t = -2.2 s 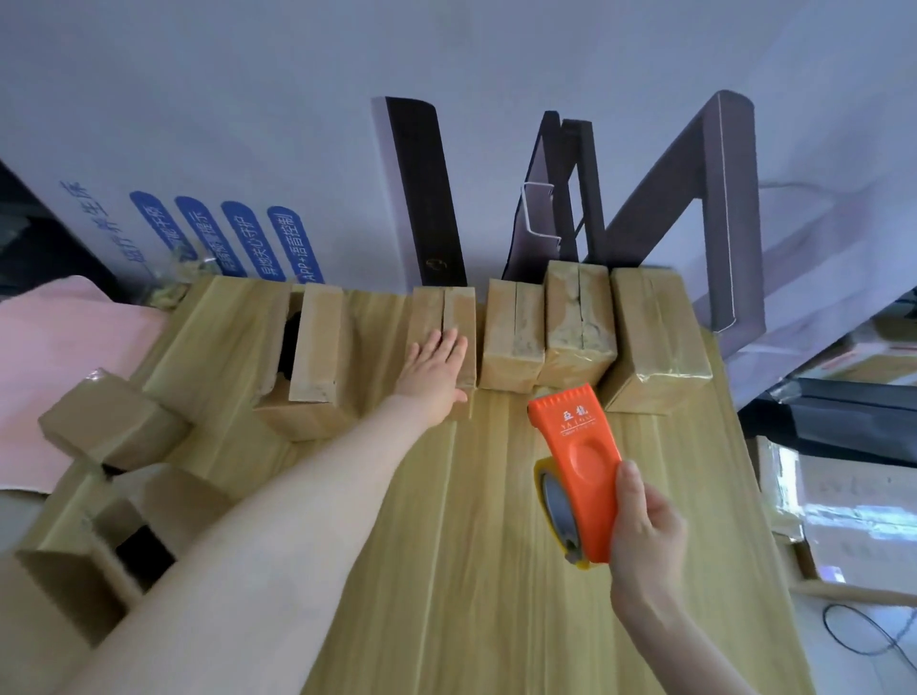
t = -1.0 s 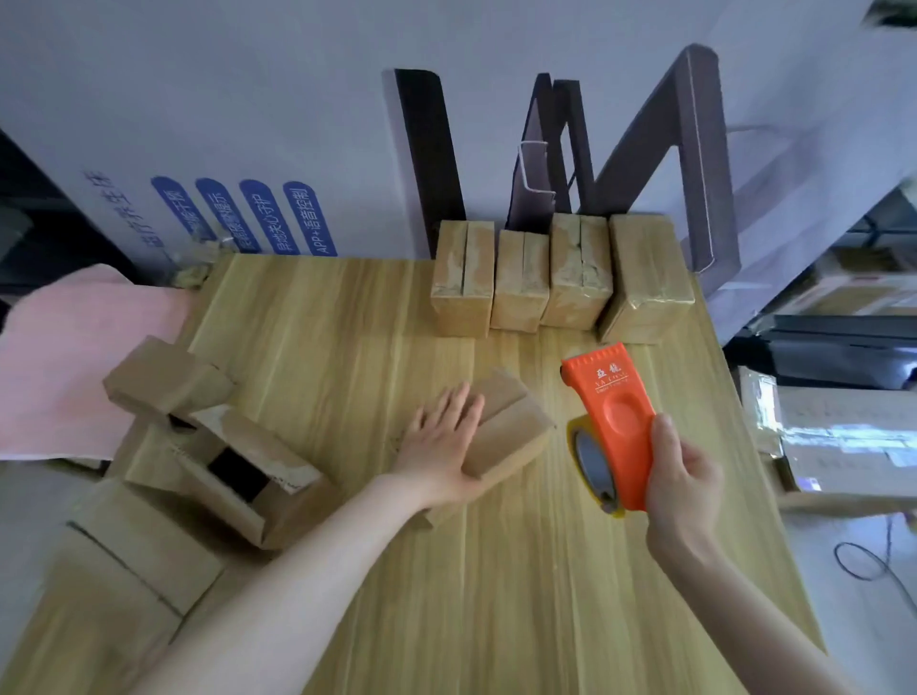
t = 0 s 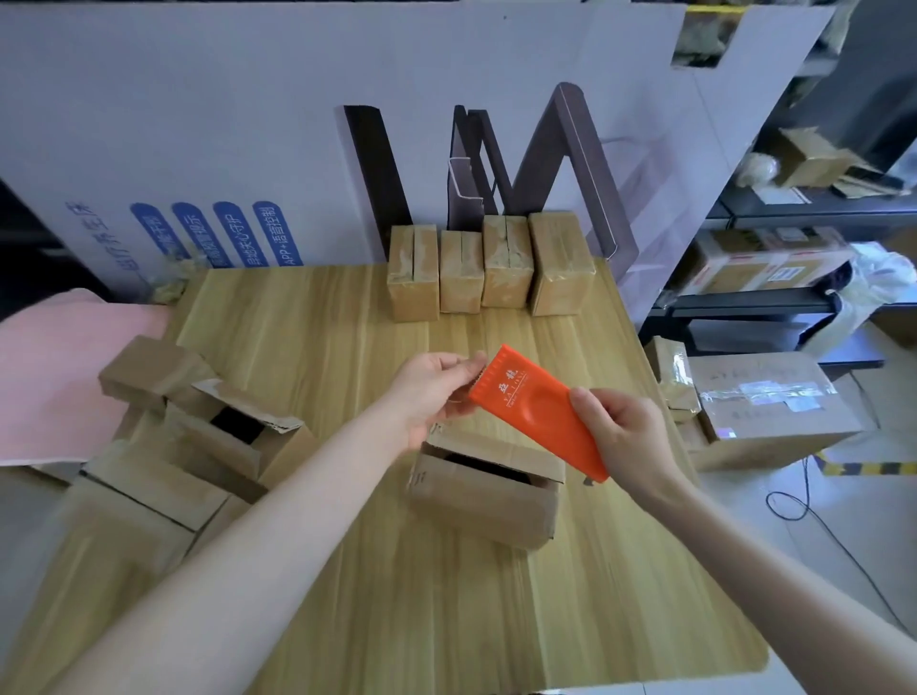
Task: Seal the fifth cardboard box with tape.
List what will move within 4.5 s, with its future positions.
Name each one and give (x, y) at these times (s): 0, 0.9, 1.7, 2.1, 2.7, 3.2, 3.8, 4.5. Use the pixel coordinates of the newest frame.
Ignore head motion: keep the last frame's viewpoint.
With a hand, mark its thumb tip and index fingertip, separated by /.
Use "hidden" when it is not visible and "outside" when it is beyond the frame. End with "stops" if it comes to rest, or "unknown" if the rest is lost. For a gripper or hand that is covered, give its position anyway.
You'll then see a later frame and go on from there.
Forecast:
orange tape dispenser: (542, 410) (674, 503) (610, 501) (596, 492) (613, 493) (566, 444) (536, 433) (538, 445)
long cardboard box: (484, 487) (484, 487) (484, 487) (484, 485) (487, 483) (438, 479) (441, 500) (441, 500)
left hand: (491, 356)/(486, 378) (338, 422)/(344, 415) (399, 451)/(396, 451) (393, 448)/(407, 448) (457, 436)/(439, 443) (393, 484)/(374, 495) (459, 389)/(482, 399) (461, 400)/(474, 411)
right hand: (575, 386)/(575, 432) (675, 499)/(695, 510) (605, 489)/(639, 498) (594, 480)/(616, 484) (584, 488)/(590, 503) (571, 438)/(584, 462) (548, 435)/(554, 432) (548, 443)/(550, 450)

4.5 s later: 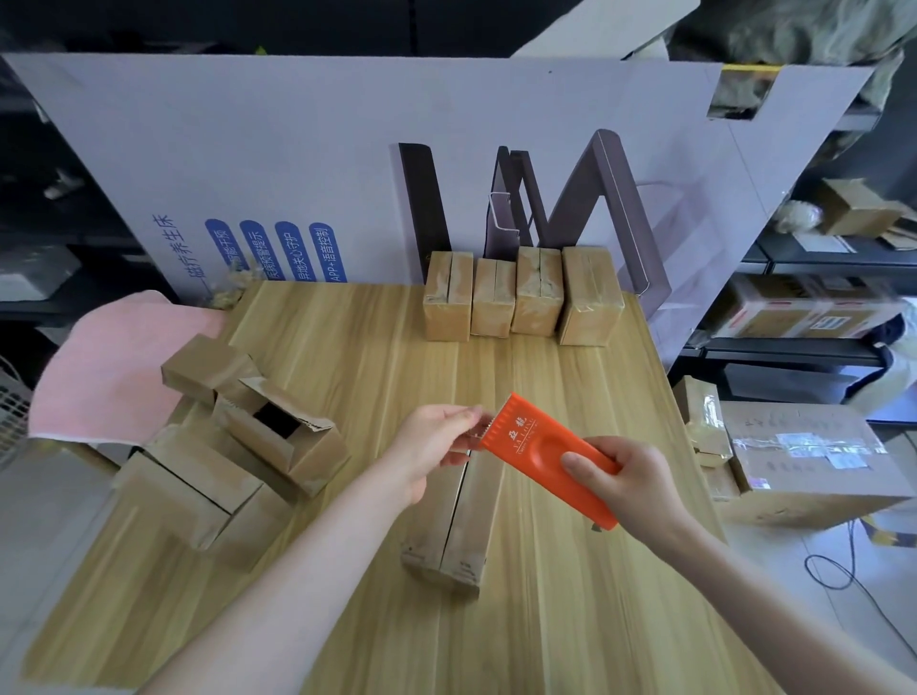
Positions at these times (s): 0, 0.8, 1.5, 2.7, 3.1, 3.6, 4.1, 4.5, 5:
orange tape dispenser: (552, 459) (622, 454) (554, 467) (549, 444) (543, 431) (553, 424) (556, 471) (546, 431) (520, 440)
long cardboard box: (454, 516) (454, 516) (454, 516) (469, 508) (468, 511) (467, 509) (465, 511) (488, 501) (500, 520)
left hand: (483, 411)/(494, 422) (392, 397)/(393, 398) (435, 444)/(430, 445) (469, 437)/(464, 436) (469, 437)/(463, 440) (470, 435)/(464, 437) (466, 441)/(454, 430) (443, 436)/(444, 438) (436, 479)/(433, 487)
right hand: (562, 458)/(563, 464) (622, 445)/(641, 458) (553, 461)/(576, 469) (533, 435)/(530, 446) (523, 422)/(529, 430) (527, 432)/(521, 442) (555, 459)/(574, 460) (553, 411)/(567, 448) (532, 414)/(533, 454)

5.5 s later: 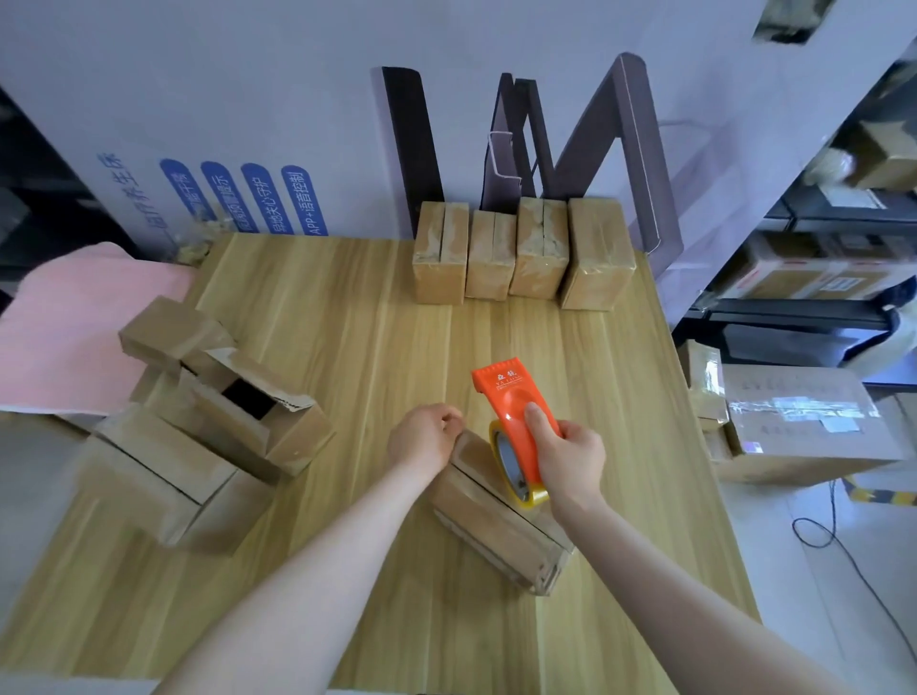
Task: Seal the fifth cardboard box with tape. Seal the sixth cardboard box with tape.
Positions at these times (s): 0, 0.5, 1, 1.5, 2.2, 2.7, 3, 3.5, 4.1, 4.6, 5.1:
orange tape dispenser: (517, 427) (522, 427) (524, 422) (520, 420) (537, 432) (513, 421) (536, 427) (543, 435) (526, 415) (633, 449) (591, 458)
long cardboard box: (499, 516) (506, 517) (498, 513) (504, 511) (479, 484) (463, 501) stops
left hand: (459, 417)/(461, 423) (465, 427)/(469, 404) (477, 424)/(483, 429) (468, 433)/(476, 441) (477, 448)/(474, 413) (461, 467)/(438, 439) (453, 374)/(470, 387) (470, 381)/(473, 396) (448, 379)/(456, 373) (407, 369)/(405, 372) (425, 406)/(420, 408)
right hand: (534, 405)/(536, 450) (539, 406)/(537, 448) (541, 403)/(542, 442) (535, 406)/(538, 454) (552, 416)/(550, 453) (528, 405)/(528, 440) (551, 414)/(548, 434) (560, 429)/(558, 441) (538, 413)/(542, 427) (638, 443)/(652, 456) (593, 448)/(619, 459)

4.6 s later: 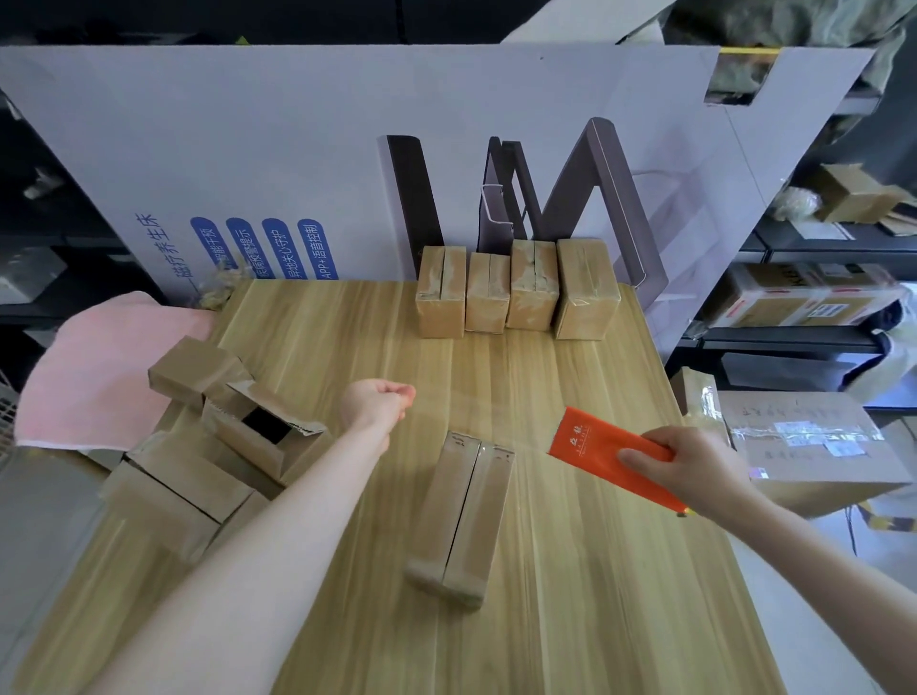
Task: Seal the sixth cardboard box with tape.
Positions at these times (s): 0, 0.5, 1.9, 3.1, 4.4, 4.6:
orange tape dispenser: (618, 459) (583, 473) (543, 408) (515, 431) (534, 406) (515, 385)
long cardboard box: (460, 519) (460, 519) (491, 488) (504, 497) (426, 419) (388, 386)
left hand: (410, 393)/(408, 395) (428, 429)/(423, 431) (443, 470)/(417, 491) (467, 467)/(453, 433) (462, 455)/(437, 417) (422, 406)/(397, 375)
right hand: (621, 453)/(635, 464) (584, 462)/(610, 473) (550, 398)/(569, 429) (527, 409)/(536, 450) (547, 382)/(550, 421) (525, 366)/(526, 397)

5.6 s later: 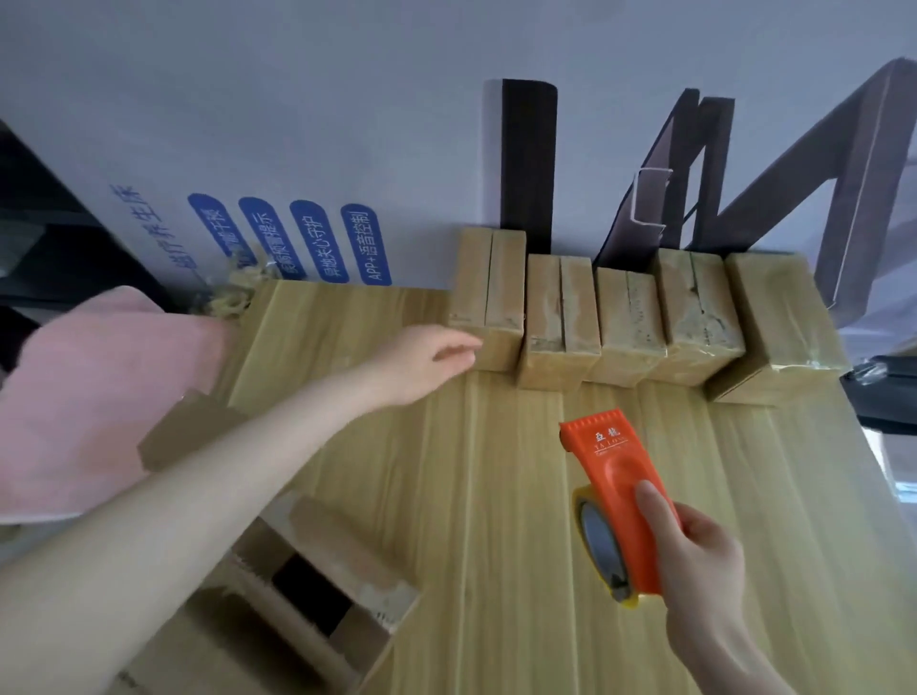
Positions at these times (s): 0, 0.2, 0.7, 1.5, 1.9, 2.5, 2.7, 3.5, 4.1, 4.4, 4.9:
orange tape dispenser: (618, 503) (598, 527) (715, 614) outside outside outside outside outside outside outside outside
cardboard box with dark contents: (318, 590) (318, 590) (434, 594) outside stops
left hand: (471, 357)/(482, 343) (377, 538)/(399, 488) (494, 530)/(484, 536) (801, 685)/(767, 655) outside outside/(628, 691) (459, 654)/(464, 649) (465, 683)/outside (476, 675)/(480, 684) (521, 692)/(517, 686) (516, 692)/(469, 636)
right hand: (644, 482)/(633, 523) (619, 508)/(612, 556) (746, 596)/(738, 653) outside outside outside outside outside outside outside outside

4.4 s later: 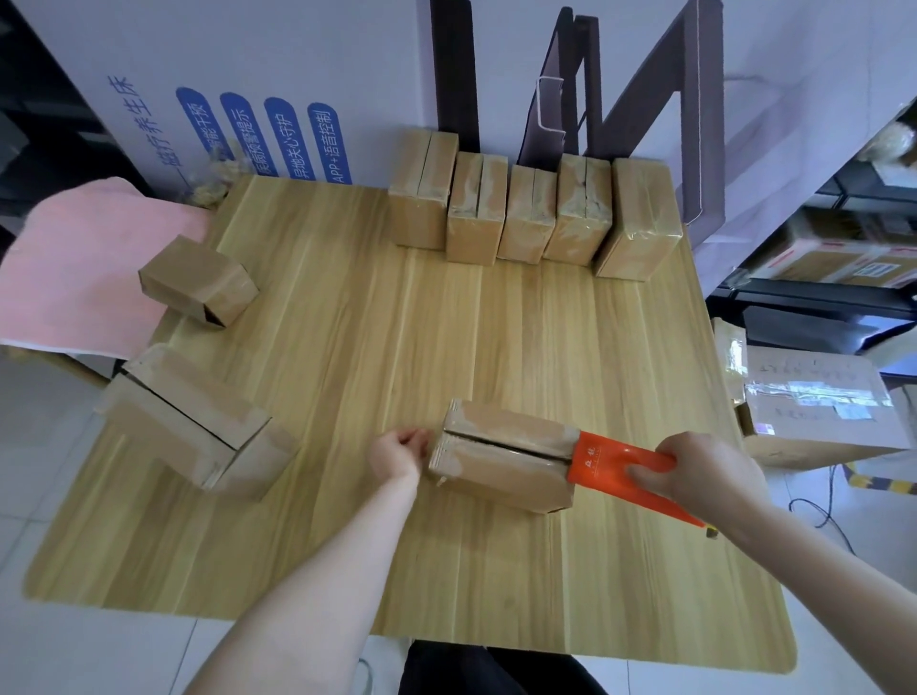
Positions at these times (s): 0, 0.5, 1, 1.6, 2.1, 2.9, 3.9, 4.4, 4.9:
orange tape dispenser: (630, 476) (632, 479) (631, 480) (564, 512) (565, 519) (563, 499) (605, 437) (590, 402) (680, 451)
cardboard box with dark contents: (504, 456) (504, 456) (507, 454) (447, 436) (449, 436) (447, 445) (498, 530) stops
left hand: (424, 434)/(422, 436) (419, 429)/(390, 400) (469, 418)/(463, 414) (507, 409)/(489, 412) (506, 406)/(484, 422) (502, 443)/(503, 426) (538, 389)/(560, 391) (516, 358)/(517, 353) (424, 367)/(420, 358)
right hand: (631, 463)/(663, 479) (631, 463)/(660, 480) (628, 468)/(658, 487) (571, 504)/(592, 535) (566, 504)/(596, 524) (565, 478)/(590, 505) (619, 438)/(617, 442) (605, 401)/(607, 414) (688, 441)/(706, 456)

